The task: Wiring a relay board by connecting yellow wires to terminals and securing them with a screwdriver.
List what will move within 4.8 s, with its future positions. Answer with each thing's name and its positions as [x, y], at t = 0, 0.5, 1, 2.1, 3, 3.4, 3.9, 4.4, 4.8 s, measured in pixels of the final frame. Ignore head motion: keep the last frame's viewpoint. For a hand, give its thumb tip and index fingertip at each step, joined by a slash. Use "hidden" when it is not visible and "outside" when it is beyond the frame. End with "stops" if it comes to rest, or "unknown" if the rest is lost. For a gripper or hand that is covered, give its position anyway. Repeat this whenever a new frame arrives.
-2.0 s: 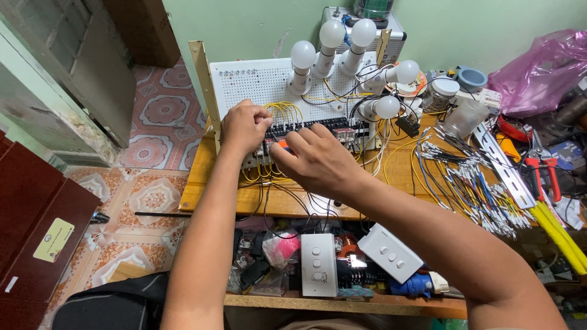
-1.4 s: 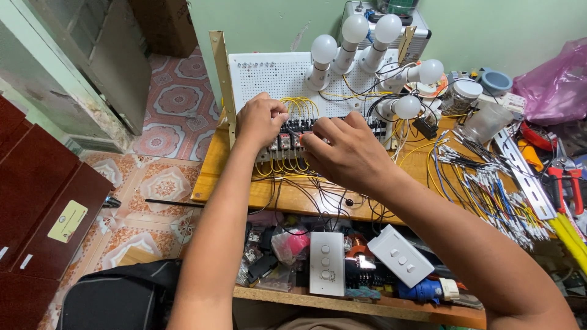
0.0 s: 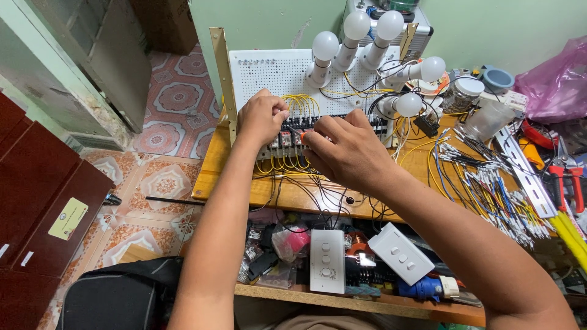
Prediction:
right hand: [304, 148]/[310, 142] [304, 147]/[310, 143] [304, 147]/[308, 142] [305, 149]/[298, 145] [301, 153]/[298, 150] [301, 153]/[295, 149] [303, 155]/[294, 150] [311, 150]/[303, 147] [312, 150]/[304, 148]

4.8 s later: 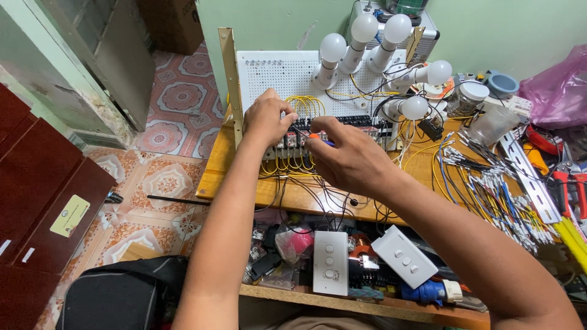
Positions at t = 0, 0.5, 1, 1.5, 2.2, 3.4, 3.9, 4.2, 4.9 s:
right hand: [320, 151]/[313, 149] [317, 151]/[308, 147] [319, 152]/[310, 149] [320, 153]/[305, 149] [310, 152]/[303, 150] [307, 155]/[302, 151] [309, 152]/[303, 145] stops

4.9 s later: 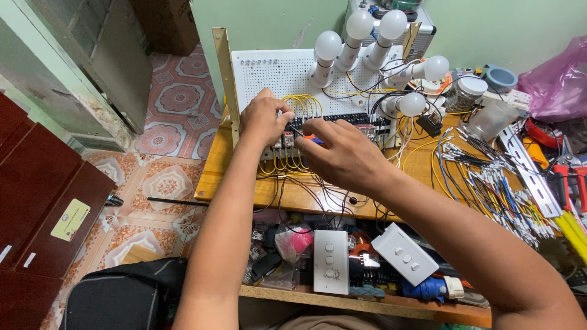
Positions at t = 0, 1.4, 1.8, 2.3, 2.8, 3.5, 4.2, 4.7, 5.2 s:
orange and blue screwdriver: [309, 138] [311, 135] [308, 136] [305, 140] [308, 142] [308, 140] [349, 147] [456, 147] [500, 182]
looped yellow jumper wire: [290, 95] [289, 96] [289, 96] [292, 96] [293, 96] [294, 96] [299, 98] [300, 97] [304, 94]
left hand: [289, 114]/[291, 117] [289, 116]/[289, 120] [291, 118]/[289, 121] [293, 118]/[291, 121] [293, 117]/[290, 120] [295, 117]/[292, 120] [300, 121]/[297, 123] [293, 110]/[289, 108] [279, 239]/[274, 230]
right hand: [308, 151]/[300, 146] [317, 146]/[310, 148] [313, 150]/[309, 151] [306, 156]/[296, 139] [309, 161]/[303, 143] [314, 156]/[298, 136] [349, 152]/[358, 144] [496, 129]/[487, 125] [523, 147]/[507, 156]

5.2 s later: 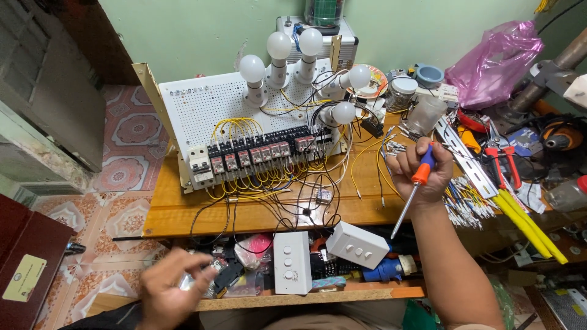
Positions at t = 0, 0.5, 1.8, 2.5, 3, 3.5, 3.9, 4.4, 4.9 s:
orange and blue screwdriver: [419, 180] [398, 188] [374, 190] [370, 190] stops
left hand: [214, 273]/[211, 263] [286, 313]/[268, 299] [230, 115]/[230, 113] [230, 131]/[230, 121] [229, 136]/[231, 121] [228, 135]/[231, 120] [213, 131]/[219, 119] [209, 133]/[211, 121] [210, 138]/[210, 121]
right hand: [433, 145]/[421, 155] [409, 155]/[398, 163] [377, 157]/[373, 167] [371, 156]/[368, 166] stops

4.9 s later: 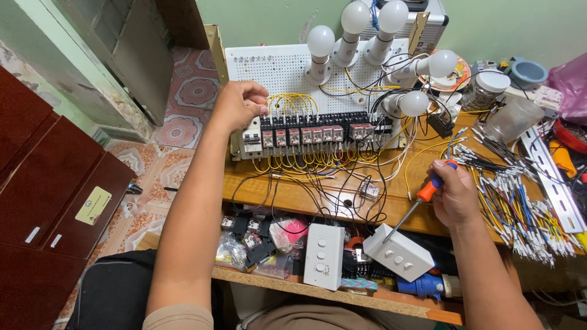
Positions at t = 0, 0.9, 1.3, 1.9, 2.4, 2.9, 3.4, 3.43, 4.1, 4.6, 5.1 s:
orange and blue screwdriver: [424, 195] [446, 194] [456, 200] [442, 219] [403, 250] [395, 244] [395, 248] [398, 248] [358, 169] [270, 138] [267, 140]
yellow wire with ferrule ends: hidden [306, 177] [310, 176] [306, 170] [341, 204] [327, 199] [317, 180] [312, 178] [244, 71] [256, 79] [260, 78]
left hand: [265, 111]/[268, 93] [269, 86]/[268, 79] [310, 183]/[310, 171] [307, 167]/[312, 166] [341, 204]/[342, 201] [350, 212]/[348, 208] [340, 200]/[340, 199] [334, 193]/[334, 192] [258, 93]/[259, 99] [256, 103]/[260, 106] [259, 105]/[262, 108]
right hand: [436, 160]/[430, 170] [461, 157]/[449, 172] [461, 157]/[454, 178] [420, 180]/[415, 174] [366, 215]/[366, 219] [364, 209]/[363, 205] [365, 213]/[365, 215] [373, 213]/[373, 215] [393, 180]/[405, 174] [277, 148]/[282, 146] [271, 153]/[271, 149]

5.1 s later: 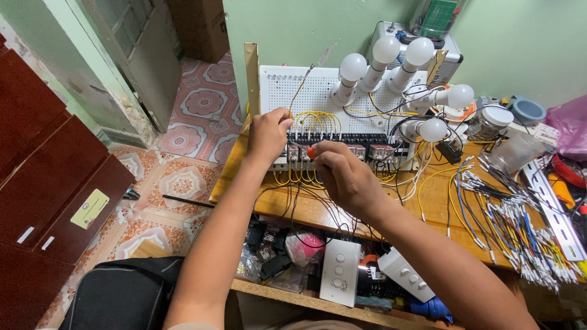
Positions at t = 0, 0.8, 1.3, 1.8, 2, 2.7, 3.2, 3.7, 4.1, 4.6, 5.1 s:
orange and blue screwdriver: [312, 152] hidden hidden [328, 135] [332, 135] [331, 141] [330, 143] [326, 145] [323, 149] [316, 152] [308, 150]
right hand: [313, 165]/[316, 161] [287, 171]/[281, 169] [298, 167]/[293, 167] [334, 146]/[326, 145] [341, 141]/[335, 144] [337, 147]/[332, 149] [336, 148]/[330, 150] [332, 151]/[328, 153] [330, 157]/[325, 158] [322, 158]/[316, 160] [310, 161]/[309, 161]

